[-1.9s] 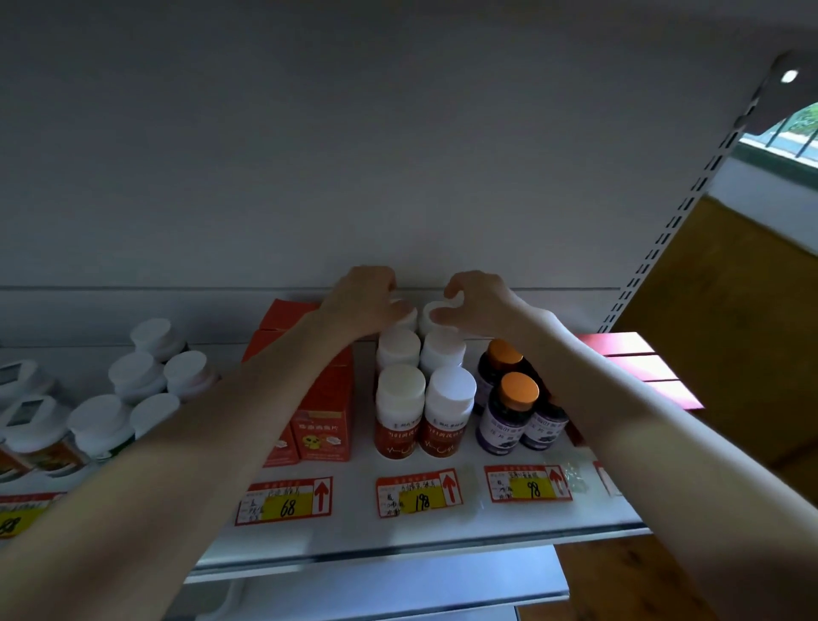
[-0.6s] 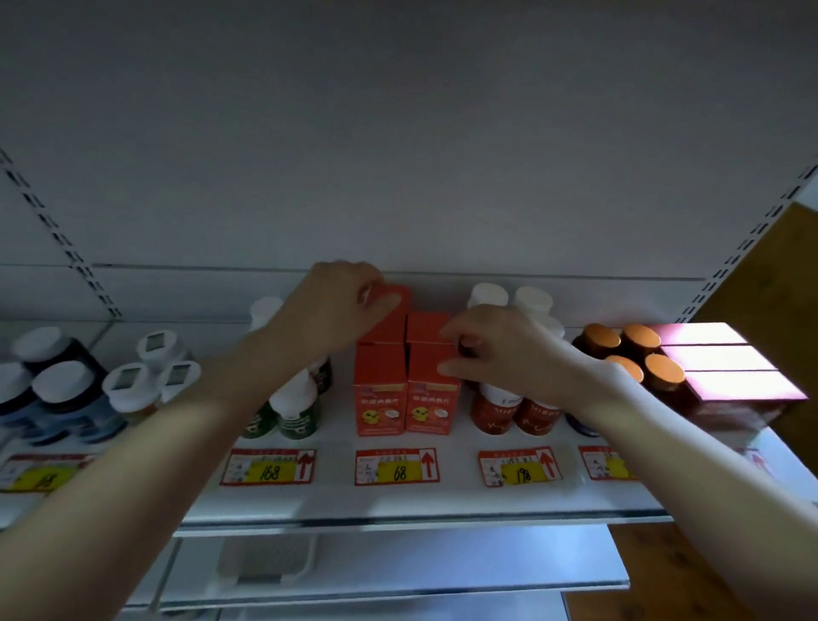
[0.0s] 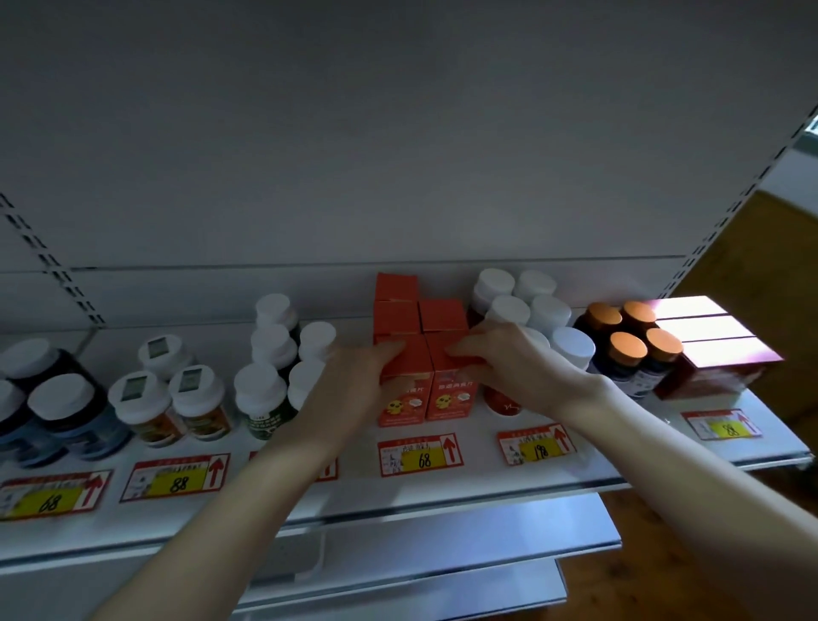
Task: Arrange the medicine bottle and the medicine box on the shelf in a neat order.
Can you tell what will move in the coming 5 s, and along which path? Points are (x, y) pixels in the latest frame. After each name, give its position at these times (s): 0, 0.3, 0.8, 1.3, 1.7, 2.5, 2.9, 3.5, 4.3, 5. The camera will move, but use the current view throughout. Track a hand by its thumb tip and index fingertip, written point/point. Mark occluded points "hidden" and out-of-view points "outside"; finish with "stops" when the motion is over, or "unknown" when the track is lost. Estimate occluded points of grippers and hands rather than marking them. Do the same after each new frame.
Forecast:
white bottle with green label: (307, 383) (307, 383) (307, 383) (307, 383) (307, 383) (307, 383) (307, 383) (307, 383) (307, 383) (293, 404)
left hand: (417, 374)/(418, 333) (417, 371)/(416, 330) (398, 304)/(390, 293) (401, 310)/(389, 306) (398, 308)/(388, 301) (381, 265)/(368, 256) (379, 286)/(374, 300) (380, 285)/(368, 301) (334, 245)/(326, 246) (273, 392)/(272, 365)
right hand: (460, 367)/(441, 363) (455, 366)/(437, 361) (443, 296)/(447, 307) (445, 304)/(439, 302) (442, 291)/(439, 299) (444, 286)/(434, 289) (421, 282)/(412, 288) (418, 288)/(404, 294) (390, 329)/(384, 324) (298, 391)/(302, 353)

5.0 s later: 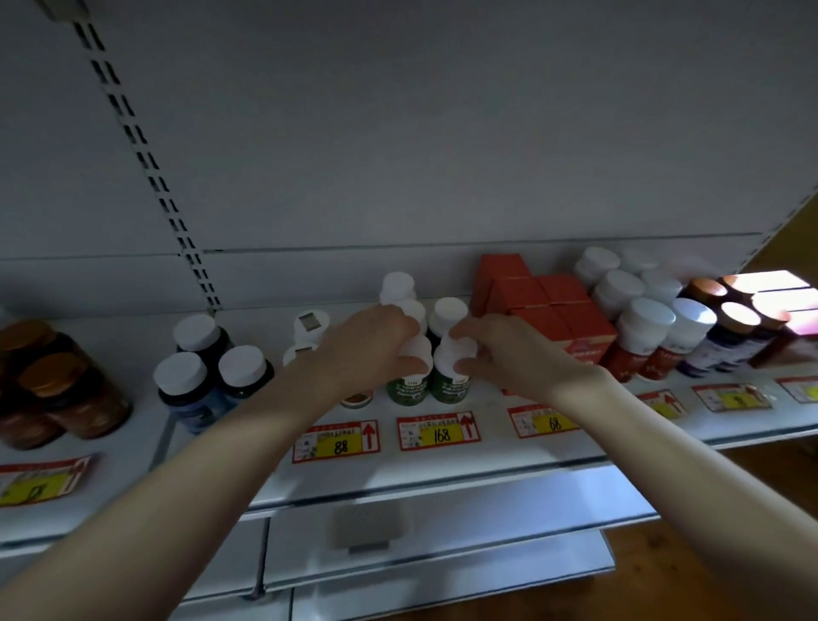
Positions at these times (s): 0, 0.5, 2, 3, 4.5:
white bottle with orange label: (302, 356) (302, 356) (302, 356) (302, 356) (310, 382)
white bottle with orange label: (357, 396) (357, 396) (357, 396) (357, 396) (355, 375)
left hand: (427, 360)/(413, 337) (426, 361)/(421, 335) (416, 281)/(406, 262) (332, 247)/(328, 231) (320, 371)/(321, 345)
right hand: (453, 358)/(445, 324) (451, 353)/(447, 321) (453, 314)/(455, 313) (414, 286)/(406, 280) (346, 368)/(344, 340)

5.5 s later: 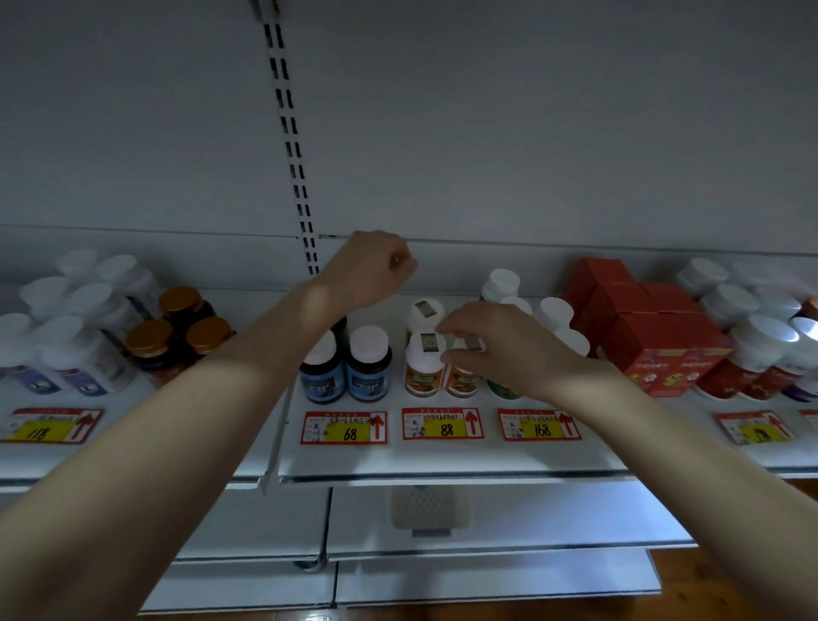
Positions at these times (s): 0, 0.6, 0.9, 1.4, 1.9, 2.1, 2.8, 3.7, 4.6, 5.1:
amber bottle with orange cap: (156, 351) (156, 351) (156, 351) (156, 351) (156, 351) (156, 351) (141, 366) stops
amber bottle with orange cap: (210, 338) (210, 338) (210, 338) (210, 338) (210, 338) (210, 338) (210, 357) (219, 359) (210, 359) (196, 383)
left hand: (413, 254)/(404, 261) (334, 357)/(335, 313) (332, 352)/(338, 314) (321, 315)/(318, 296) (344, 303)/(343, 284) (297, 235)/(288, 248) (158, 347)/(142, 337) (145, 286)/(162, 274) (180, 268)/(191, 258) (8, 305)/(25, 280)
right hand: (438, 347)/(429, 321) (349, 353)/(369, 321) (352, 347)/(356, 311) (352, 349)/(360, 314) (346, 340)/(355, 306) (284, 360)/(287, 332) (190, 351)/(205, 323) (192, 357)/(209, 307) (176, 339)/(185, 314) (23, 340)/(57, 302)

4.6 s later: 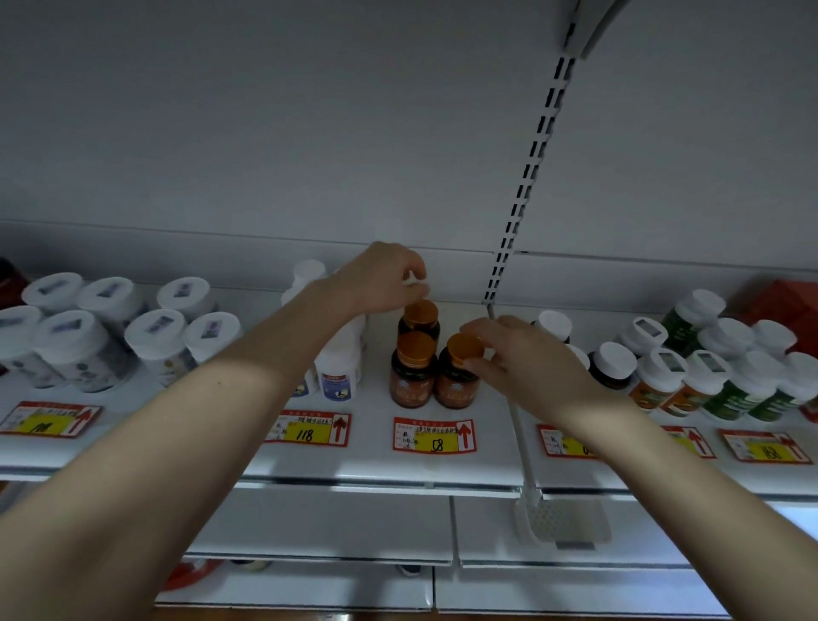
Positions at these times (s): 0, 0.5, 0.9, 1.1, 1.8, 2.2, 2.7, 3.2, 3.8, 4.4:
left hand: (428, 282)/(422, 272) (305, 315)/(300, 290) (294, 345)/(300, 321) (291, 347)/(299, 325) (290, 295)/(290, 274) (309, 304)/(301, 288) (320, 266)/(312, 252) (326, 267)/(320, 260) (235, 225)/(231, 224) (173, 339)/(172, 314)
right hand: (459, 353)/(452, 327) (324, 348)/(333, 313) (316, 348)/(328, 308) (317, 346)/(328, 309) (319, 310)/(339, 284) (326, 307)/(347, 288) (326, 277)/(348, 256) (337, 275)/(356, 261) (260, 343)/(259, 330) (188, 347)/(203, 315)

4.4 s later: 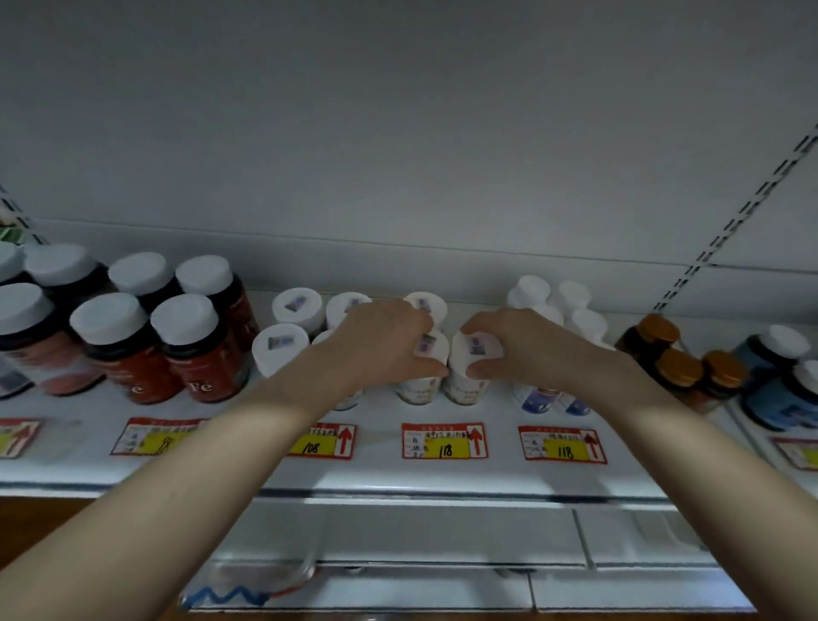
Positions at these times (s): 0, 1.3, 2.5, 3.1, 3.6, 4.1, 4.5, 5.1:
red Fe bottle with white cap: (125, 347) (125, 347) (125, 347) (125, 347) (125, 347) (125, 347) (125, 347) (99, 351)
red Fe bottle with white cap: (199, 347) (199, 347) (199, 347) (199, 347) (199, 347) (199, 347) (199, 347) (173, 350)
left hand: (450, 358)/(425, 331) (462, 317)/(428, 302) (291, 357)/(295, 323) (288, 358)/(297, 323) (295, 300)/(296, 296) (300, 302)/(300, 304) (235, 232)/(237, 251) (121, 322)/(124, 288)
right hand: (461, 366)/(454, 331) (472, 365)/(465, 349) (324, 366)/(328, 332) (325, 364)/(329, 330) (362, 297)/(356, 301) (361, 301)/(355, 307) (287, 306)/(278, 290) (153, 336)/(164, 284)

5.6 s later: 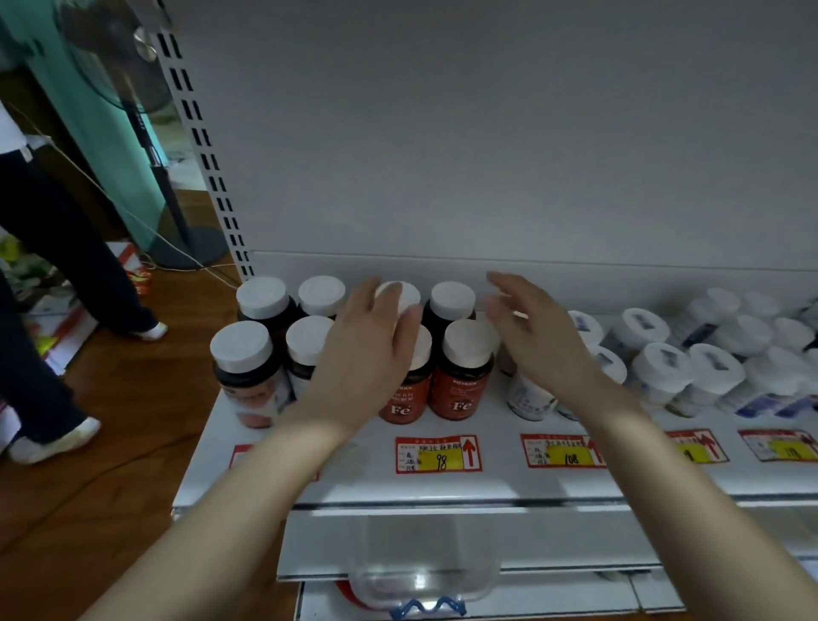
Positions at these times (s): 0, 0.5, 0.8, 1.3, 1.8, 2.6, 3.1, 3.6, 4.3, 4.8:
red Fe bottle with white cap: (461, 370) (460, 370) (458, 370) (458, 369) (448, 383) stops
dark bottle with pink label: (309, 352) (309, 352) (309, 352) (309, 352) (309, 352) (311, 369) (312, 371) (314, 374) (317, 372) (313, 378)
left hand: (418, 304)/(399, 291) (387, 291)/(392, 279) (394, 294)/(410, 293) (392, 295)/(407, 299) (372, 226)/(374, 265) (261, 356)/(251, 312) (260, 355)/(250, 316) (260, 357)/(248, 322) (258, 355)/(248, 314) (249, 334)/(245, 315)
right hand: (483, 294)/(482, 266) (473, 288)/(470, 277) (473, 289)/(470, 280) (472, 288)/(472, 282) (460, 293)/(455, 301) (296, 350)/(299, 311) (310, 355)/(294, 324) (289, 369)/(311, 331) (299, 376)/(318, 327) (295, 387)/(288, 317)

